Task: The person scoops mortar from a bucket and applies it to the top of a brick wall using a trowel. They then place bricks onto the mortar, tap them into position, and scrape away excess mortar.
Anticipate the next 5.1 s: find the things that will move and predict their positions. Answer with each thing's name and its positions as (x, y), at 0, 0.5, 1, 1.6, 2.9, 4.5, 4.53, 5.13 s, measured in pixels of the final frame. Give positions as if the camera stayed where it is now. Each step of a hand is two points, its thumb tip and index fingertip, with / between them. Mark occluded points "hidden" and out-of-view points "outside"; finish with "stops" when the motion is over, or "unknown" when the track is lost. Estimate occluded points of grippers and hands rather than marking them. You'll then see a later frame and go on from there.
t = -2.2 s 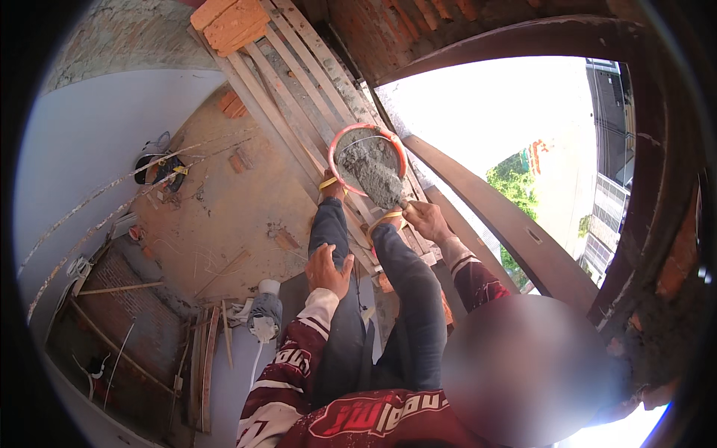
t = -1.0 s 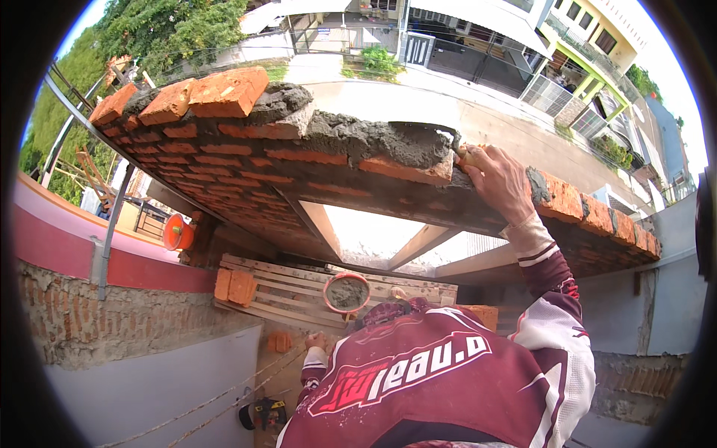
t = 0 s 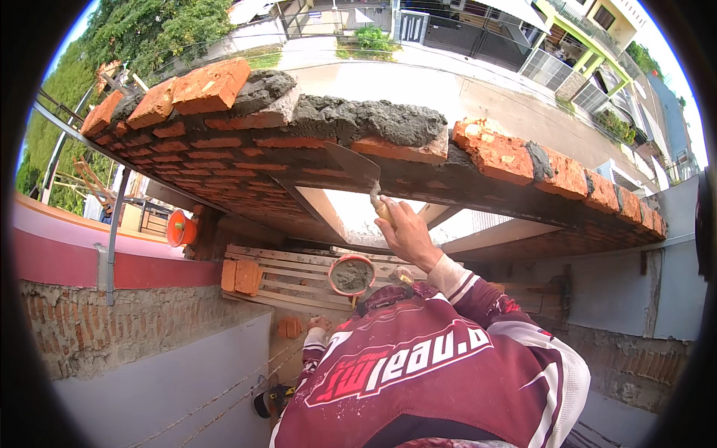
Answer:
metal trowel with wooden handle: (365, 179) (374, 244) (354, 264) (366, 277) (367, 267) (462, 155) (472, 148) (486, 133)
left hand: (324, 313)/(323, 317) (358, 334)/(355, 339) (395, 324)/(376, 326) (394, 322)/(379, 324) (393, 324)/(380, 326) (341, 329)/(336, 329) (340, 327)/(335, 327) (324, 319)/(322, 322)
right hand: (380, 220)/(386, 196) (396, 265)/(395, 253) (359, 265)/(361, 263) (373, 277)/(372, 278) (371, 267)/(374, 264) (492, 173)/(500, 183) (501, 161)/(508, 172) (518, 161)/(520, 151)

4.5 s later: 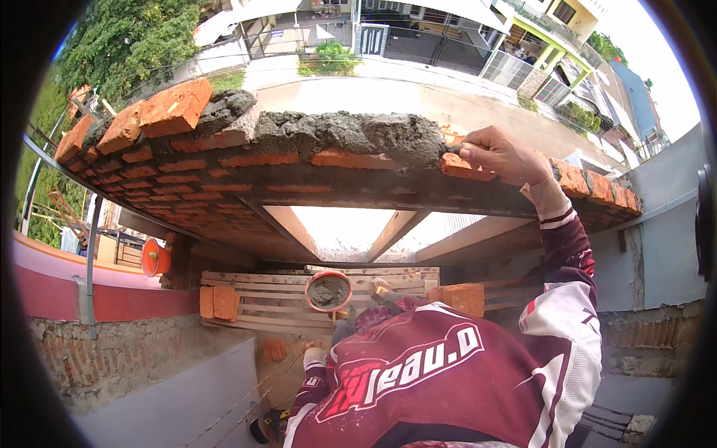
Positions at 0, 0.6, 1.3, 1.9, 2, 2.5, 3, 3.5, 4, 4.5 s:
metal trowel with wooden handle: (431, 146) (445, 131) (474, 134) (346, 105) (366, 104) (429, 120) (368, 106) (419, 173) (296, 215) (327, 274)
left hand: (323, 340)/(317, 340) (306, 334)/(305, 337) (303, 332)/(301, 335) (309, 326)/(307, 328) (312, 336)/(309, 338) (304, 325)/(302, 327) (315, 323)/(312, 324) (316, 347)/(314, 350) (322, 324)/(320, 327) (379, 330)/(364, 337)
right hand: (461, 155)/(470, 165) (480, 155)/(481, 144) (501, 157)/(502, 150) (394, 115)/(380, 102) (420, 123)/(404, 103) (474, 134)/(463, 119) (405, 124)/(408, 125) (413, 208)/(404, 206) (311, 245)/(313, 241) (338, 274)/(340, 271)

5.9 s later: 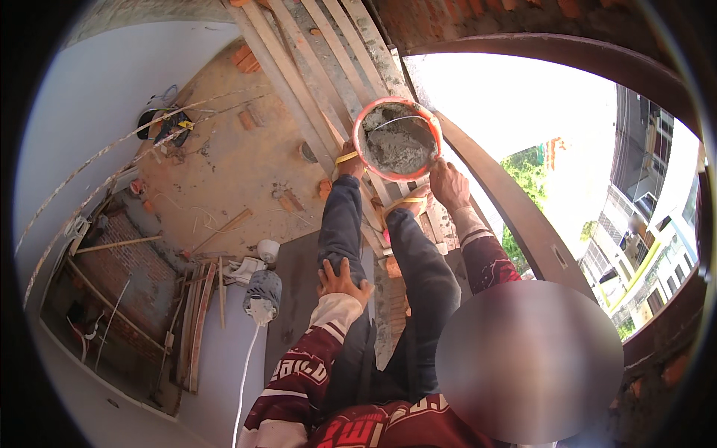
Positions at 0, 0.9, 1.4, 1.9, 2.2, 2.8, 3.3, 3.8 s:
metal trowel with wooden handle: (423, 160) (421, 181) (573, 446) hidden outside outside hidden (571, 441)
left hand: (363, 284)/(343, 259) (356, 266)/(337, 244) (330, 215)/(316, 203) (339, 194)/(331, 182) (328, 178)/(316, 166) (300, 178)/(295, 173) (339, 170)/(329, 160) (288, 209)/(280, 195)
right hand: (432, 171)/(436, 165) (434, 207)/(435, 209) outside/(551, 447) outside outside outside unknown

